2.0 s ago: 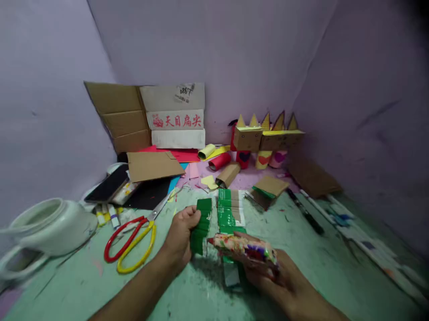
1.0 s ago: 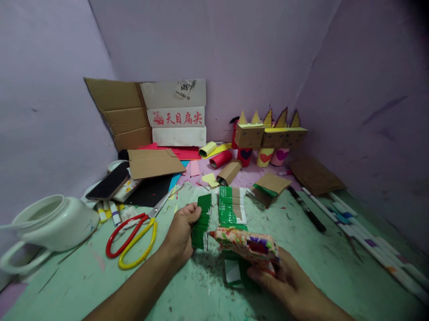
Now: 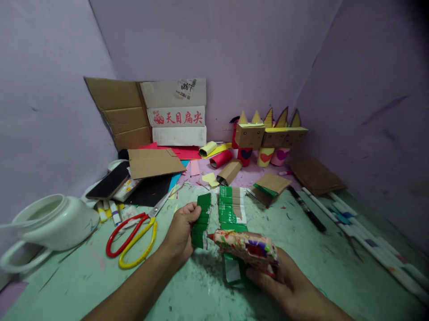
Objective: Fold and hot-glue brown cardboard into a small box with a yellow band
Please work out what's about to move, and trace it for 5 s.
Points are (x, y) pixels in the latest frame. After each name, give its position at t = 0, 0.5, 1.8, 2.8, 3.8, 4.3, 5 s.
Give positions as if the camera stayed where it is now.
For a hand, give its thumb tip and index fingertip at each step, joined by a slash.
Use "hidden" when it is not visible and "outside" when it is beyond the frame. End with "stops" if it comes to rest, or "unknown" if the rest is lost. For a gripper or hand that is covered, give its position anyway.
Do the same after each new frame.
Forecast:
colorful patterned hot glue gun: (248, 247) (247, 249) (248, 253) (250, 245) (247, 250) (268, 229) (296, 227)
small green and brown cardboard piece: (201, 221) (200, 220) (200, 220) (200, 219) (198, 217) (195, 217) (214, 252)
left hand: (208, 208)/(204, 211) (207, 207)/(203, 210) (208, 206)/(204, 209) (205, 206)/(204, 209) (205, 204)/(202, 207) (199, 205)/(196, 205) (220, 235)/(213, 235)
right hand: (247, 268)/(234, 236) (247, 272)/(230, 240) (250, 274)/(238, 246) (251, 270)/(236, 233) (250, 271)/(242, 221) (264, 251)/(252, 220) (299, 250)/(290, 238)

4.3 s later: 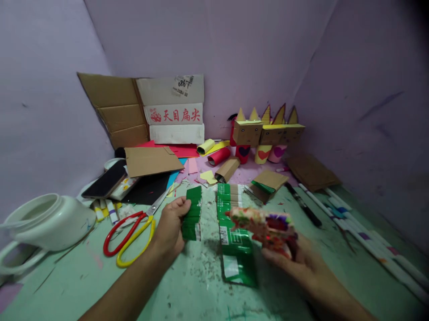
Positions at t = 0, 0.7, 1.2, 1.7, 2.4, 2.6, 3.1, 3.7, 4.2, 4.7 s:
colorful patterned hot glue gun: (265, 225) (294, 224) stops
small green and brown cardboard piece: (192, 214) (212, 249) (209, 247) (210, 247) (211, 249) (213, 249) (216, 250) (216, 254) (217, 254) (213, 252)
long green and brown cardboard strip with yellow band: (233, 228) (233, 228) (233, 228) (232, 218) (233, 218) (234, 218) (236, 217) stops
left hand: (196, 203)/(194, 203) (217, 232)/(211, 232) (213, 234)/(205, 227) (207, 275)/(219, 229) (213, 267)/(221, 235) (214, 268)/(221, 235) (209, 261)/(217, 229) (206, 264)/(219, 237) (208, 266)/(220, 236) (192, 264)/(218, 246)
right hand: (261, 246)/(249, 217) (295, 245)/(286, 233) (243, 265)/(230, 251) (243, 265)/(230, 249) stops

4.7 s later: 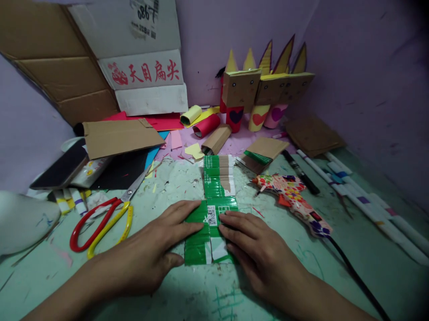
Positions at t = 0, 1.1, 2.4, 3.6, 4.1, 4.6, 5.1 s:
left hand: (176, 249)/(204, 227) (191, 247)/(207, 239) (182, 248)/(205, 219) (187, 212)/(188, 211) (190, 208)/(190, 209) (190, 206)/(192, 212) (189, 244)/(206, 227)

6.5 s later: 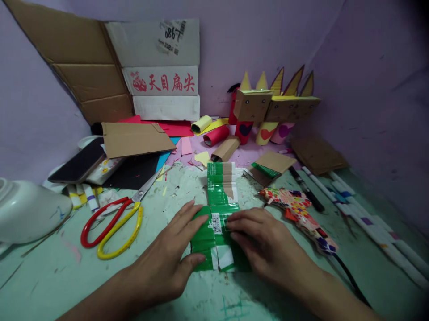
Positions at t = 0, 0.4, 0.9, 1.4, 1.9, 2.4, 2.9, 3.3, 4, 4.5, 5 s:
long green and brown cardboard strip with yellow band: (224, 210) (216, 211) (216, 213) (215, 214) (215, 213) stops
left hand: (196, 253)/(209, 218) (192, 223)/(196, 205) (192, 216)/(199, 212) (195, 209)/(202, 218) (195, 214)/(204, 222) (200, 236)/(205, 215) (212, 248)/(207, 216) (189, 256)/(209, 223) (189, 254)/(212, 229) (206, 241)/(213, 227) (208, 241)/(213, 228)
right hand: (236, 232)/(222, 228) (233, 227)/(215, 206) (235, 231)/(214, 206) (235, 231)/(214, 207) (234, 231)/(213, 207) (229, 228)/(213, 206) (227, 229)/(213, 204) (227, 228)/(213, 204) (227, 229)/(214, 204) (227, 227)/(213, 202) (223, 221)/(214, 200)

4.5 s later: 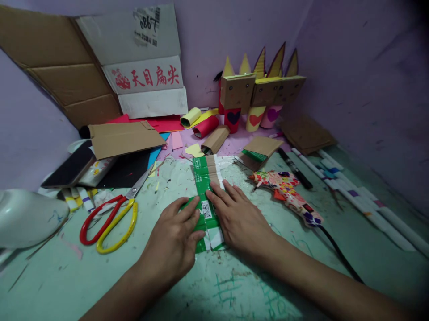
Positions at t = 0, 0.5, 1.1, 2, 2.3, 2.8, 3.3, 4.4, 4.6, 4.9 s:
small green and brown cardboard piece: (200, 225) (199, 224) (196, 226) (191, 221) stops
long green and brown cardboard strip with yellow band: (210, 199) (210, 198) (210, 198) (217, 186) stops
left hand: (199, 228)/(205, 214) (201, 228)/(206, 215) (196, 224)/(200, 202) (188, 200)/(190, 208) (188, 188)/(190, 203) (192, 192)/(193, 202) (192, 193)/(190, 209) stops
right hand: (219, 213)/(206, 192) (215, 208)/(206, 190) (217, 208)/(209, 186) (213, 202)/(214, 196) (218, 192)/(214, 197) (221, 195)/(218, 197) stops

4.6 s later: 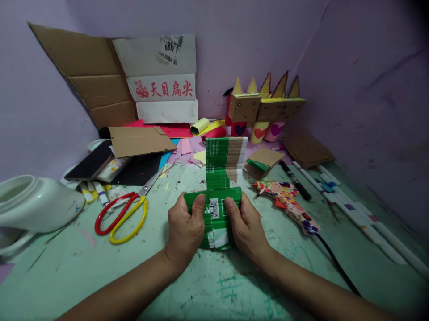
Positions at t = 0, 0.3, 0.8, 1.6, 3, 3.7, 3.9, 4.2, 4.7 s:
long green and brown cardboard strip with yellow band: (225, 192) (225, 192) (224, 192) (220, 192) (217, 198) stops
left hand: (201, 194)/(200, 207) (201, 194)/(200, 207) (202, 194)/(199, 209) (196, 197)/(190, 192) (189, 208)/(192, 208) (182, 203)/(186, 197) (183, 201)/(187, 197) (190, 192)/(191, 193) (209, 167)/(206, 169)
right hand: (227, 199)/(223, 199) (227, 199)/(223, 198) (227, 198)/(223, 200) (225, 194)/(227, 202) (221, 240)/(209, 242) (244, 238)/(239, 215) (244, 235)/(238, 214) (244, 235)/(239, 214) (249, 226)/(243, 209)

